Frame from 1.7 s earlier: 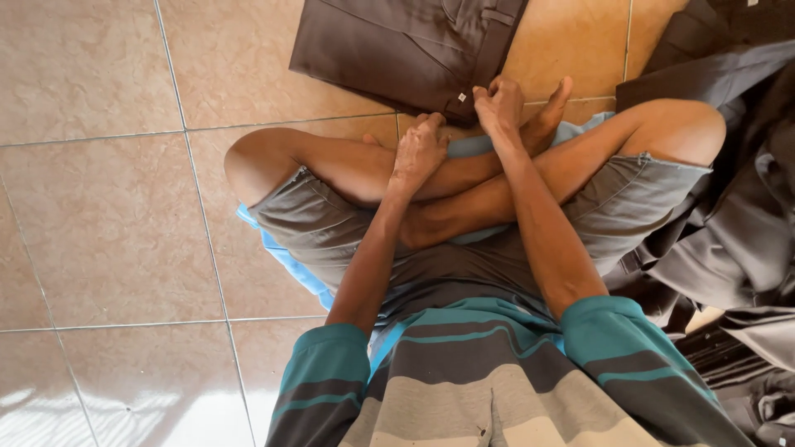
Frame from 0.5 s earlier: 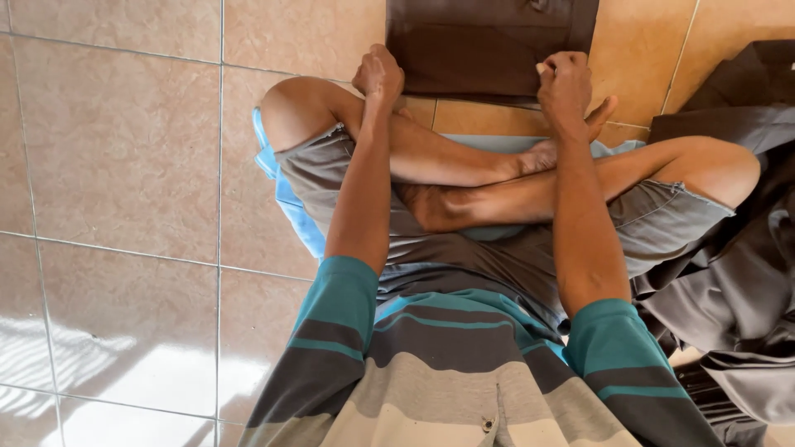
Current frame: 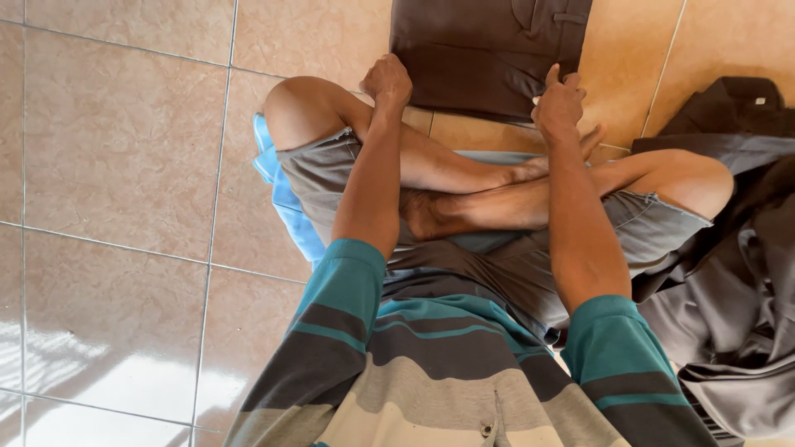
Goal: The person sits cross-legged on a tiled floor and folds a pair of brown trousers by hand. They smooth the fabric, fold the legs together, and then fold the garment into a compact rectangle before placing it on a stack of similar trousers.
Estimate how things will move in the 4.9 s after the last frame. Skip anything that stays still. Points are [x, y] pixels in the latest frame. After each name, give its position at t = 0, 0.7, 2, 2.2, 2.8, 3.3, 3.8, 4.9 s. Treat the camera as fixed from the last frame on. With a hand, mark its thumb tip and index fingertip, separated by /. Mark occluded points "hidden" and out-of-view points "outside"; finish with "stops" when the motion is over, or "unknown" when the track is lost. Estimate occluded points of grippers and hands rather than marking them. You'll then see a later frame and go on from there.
folded brown trousers: [487, 47] [497, 31] [483, 26] [482, 31] [481, 32] [487, 38] [491, 41] [488, 29]
left hand: [394, 85]/[390, 73] [410, 92]/[406, 79] [409, 45]/[397, 7] [420, 93]/[402, 47] [407, 95]/[389, 41] [397, 83]/[388, 42] [405, 89]/[393, 43] [413, 16]/outside
right hand: [540, 100]/[559, 64] [556, 103]/[569, 66] [536, 109]/[554, 76] [548, 91]/[571, 93] [535, 96]/[548, 93] [536, 96]/[544, 96] [554, 90]/[562, 91] [506, 74]/[537, 43]

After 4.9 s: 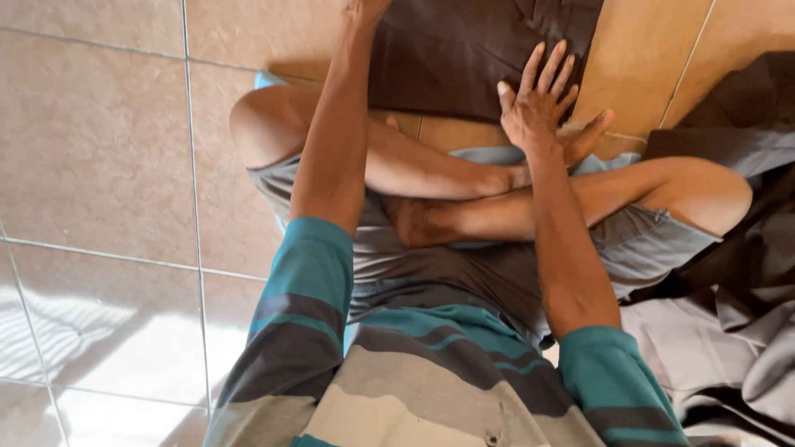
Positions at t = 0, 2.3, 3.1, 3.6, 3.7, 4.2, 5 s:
folded brown trousers: [478, 47] [84, 298] [146, 263] stops
left hand: [389, 11]/outside [71, 368]/[38, 374] [223, 212]/[193, 188] [748, 291]/outside outside outside outside
right hand: [502, 83]/[541, 47] [153, 136]/[139, 141] [507, 120]/[530, 94] outside outside outside outside

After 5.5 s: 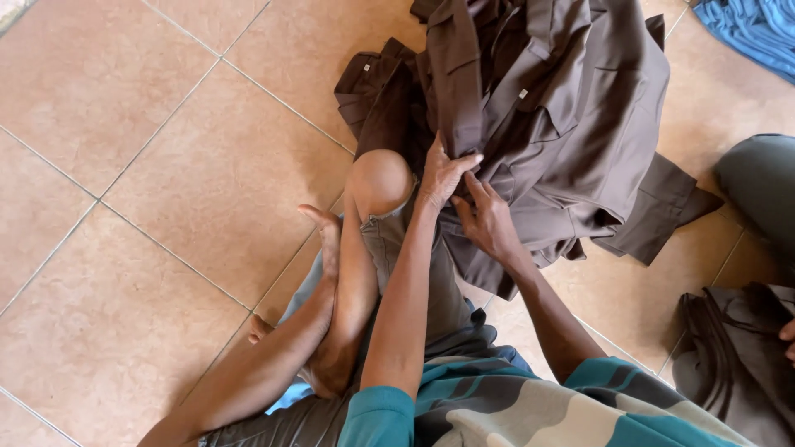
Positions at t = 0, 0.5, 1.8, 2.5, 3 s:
loose brown trousers: [522, 106] [517, 102] [283, 234] [269, 234] [210, 268]
left hand: [486, 156]/[467, 125] [475, 171]/[466, 155] [241, 287]/[224, 298] [254, 277]/[229, 260] unknown
right hand: [453, 199]/[462, 174] [492, 135]/[530, 104] [312, 247]/[292, 214] [301, 226]/[293, 210] [145, 299]/[124, 272]

